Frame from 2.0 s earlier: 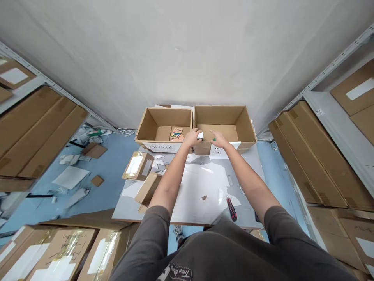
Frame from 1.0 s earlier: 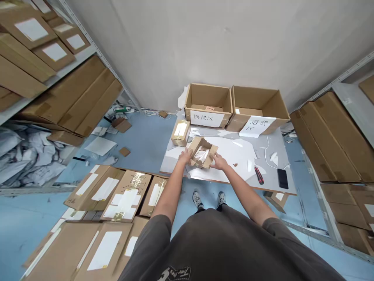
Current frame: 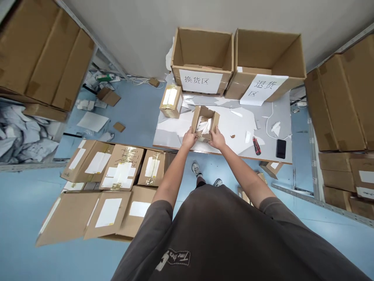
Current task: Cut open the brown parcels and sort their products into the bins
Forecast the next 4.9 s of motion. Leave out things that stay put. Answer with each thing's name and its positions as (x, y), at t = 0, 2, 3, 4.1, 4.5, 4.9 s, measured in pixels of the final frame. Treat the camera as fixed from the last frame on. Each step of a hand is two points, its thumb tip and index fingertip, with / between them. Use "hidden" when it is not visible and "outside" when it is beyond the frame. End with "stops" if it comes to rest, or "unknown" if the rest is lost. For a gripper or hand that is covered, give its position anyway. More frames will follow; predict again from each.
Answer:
opened brown cardboard box: (205, 124) (258, 182) stops
taped brown parcel with white label: (66, 217) (66, 217) (66, 217) (69, 219) (76, 210) (68, 214)
left hand: (196, 139)/(198, 135) (308, 191)/(312, 187) (225, 167)/(222, 155) (87, 230)/(59, 236) (84, 219)/(60, 224) (77, 222)/(46, 231)
right hand: (209, 142)/(210, 132) (311, 191)/(321, 185) (253, 158)/(256, 145) (95, 203)/(75, 199) (92, 205)/(79, 192) (84, 208)/(65, 196)

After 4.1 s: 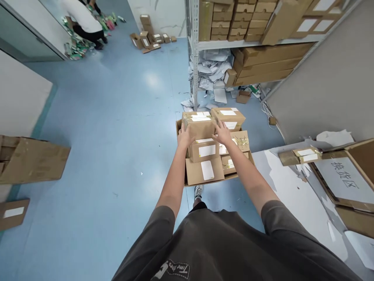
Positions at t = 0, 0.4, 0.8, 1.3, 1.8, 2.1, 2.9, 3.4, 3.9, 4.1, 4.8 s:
taped brown parcel with white label: (198, 125) (196, 120) (200, 119) (259, 133) (353, 213) outside (335, 222) (345, 232) (338, 227) (338, 226) (341, 228)
left hand: (195, 139)/(189, 125) (196, 132)/(190, 120) (199, 130)/(193, 117) (236, 138)/(237, 121) (294, 190)/(306, 175) (309, 214)/(322, 203) (293, 211)/(296, 204) (304, 205)/(303, 197) (297, 213)/(289, 204) (295, 210)/(288, 203) (295, 207)/(288, 200)
right hand: (213, 136)/(213, 123) (203, 132)/(209, 120) (206, 130)/(213, 117) (248, 143)/(263, 130) (308, 201)/(335, 198) (321, 227)/(348, 230) (301, 224)/(314, 223) (299, 215)/(309, 224) (298, 215)/(310, 214) (298, 214)/(310, 213) (302, 219)/(314, 219)

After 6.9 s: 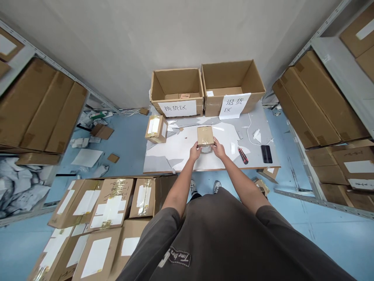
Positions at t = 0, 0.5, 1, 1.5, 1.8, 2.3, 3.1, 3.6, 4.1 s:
taped brown parcel with white label: (205, 138) (205, 149) (205, 146) (204, 146) (206, 145) (206, 146) (207, 138) (204, 143) (203, 144)
left hand: (202, 147)/(200, 141) (201, 145)/(200, 142) (203, 149)/(200, 142) (201, 160)/(198, 151) (203, 158)/(201, 151) (202, 144)/(198, 137) (202, 148)/(200, 139) (200, 144)/(197, 139) (201, 149)/(198, 139)
right hand: (211, 146)/(212, 136) (211, 144)/(211, 137) (210, 147)/(210, 140) (208, 162)/(208, 151) (211, 158)/(210, 149) (211, 143)/(213, 134) (209, 147)/(211, 137) (209, 141)/(208, 135) (206, 144)/(206, 136)

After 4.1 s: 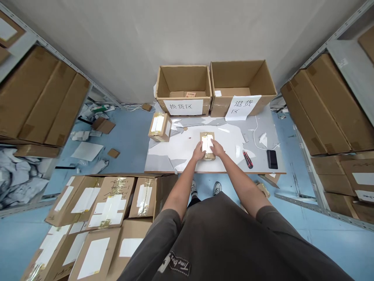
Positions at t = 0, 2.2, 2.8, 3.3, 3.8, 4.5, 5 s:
right hand: (210, 145)/(211, 137) (214, 157)/(214, 150) (207, 162)/(205, 154) (213, 153)/(215, 148) (207, 155)/(209, 149) (206, 164)/(204, 155) (205, 163)/(204, 154)

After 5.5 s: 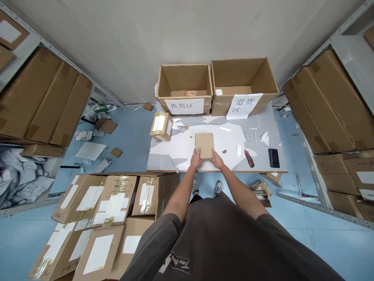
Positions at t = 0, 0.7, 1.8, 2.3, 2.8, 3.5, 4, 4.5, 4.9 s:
taped brown parcel with white label: (205, 145) (203, 144) (213, 145) (216, 145) stops
red and black utility knife: (249, 158) (249, 158) (249, 157) (249, 156) (251, 153) (242, 151) stops
left hand: (207, 159)/(200, 149) (202, 159)/(198, 150) (211, 153)/(206, 146) (213, 154)/(209, 147) (213, 154)/(210, 146) (216, 156)/(218, 150) stops
right hand: (210, 159)/(211, 149) (201, 166)/(197, 157) (247, 162)/(246, 156) (247, 161)/(249, 157) (245, 155)/(249, 154) (241, 155)/(240, 154) stops

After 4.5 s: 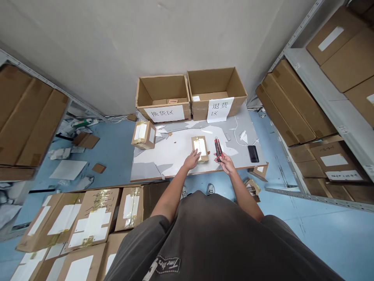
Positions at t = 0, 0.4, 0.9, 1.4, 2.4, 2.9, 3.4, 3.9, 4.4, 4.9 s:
red and black utility knife: (219, 150) (219, 150) (218, 150) (219, 148) (219, 149) (221, 149) (221, 149) (216, 149) (196, 151) (190, 151)
left hand: (199, 158)/(201, 153) (198, 158)/(201, 153) (198, 158)/(200, 153) (198, 159)/(200, 153) (198, 159)/(200, 153) (198, 152)/(204, 144) (201, 158)/(207, 149) (198, 161)/(195, 146) (188, 161)/(188, 144) (188, 162)/(188, 144)
right hand: (219, 156)/(217, 153) (221, 154)/(219, 154) (220, 155)/(218, 155) (220, 154)/(220, 153) (220, 154)/(221, 156) (222, 152)/(223, 155) (222, 152)/(223, 154) (216, 151)/(218, 151) (200, 153)/(199, 151) (195, 152)/(194, 150)

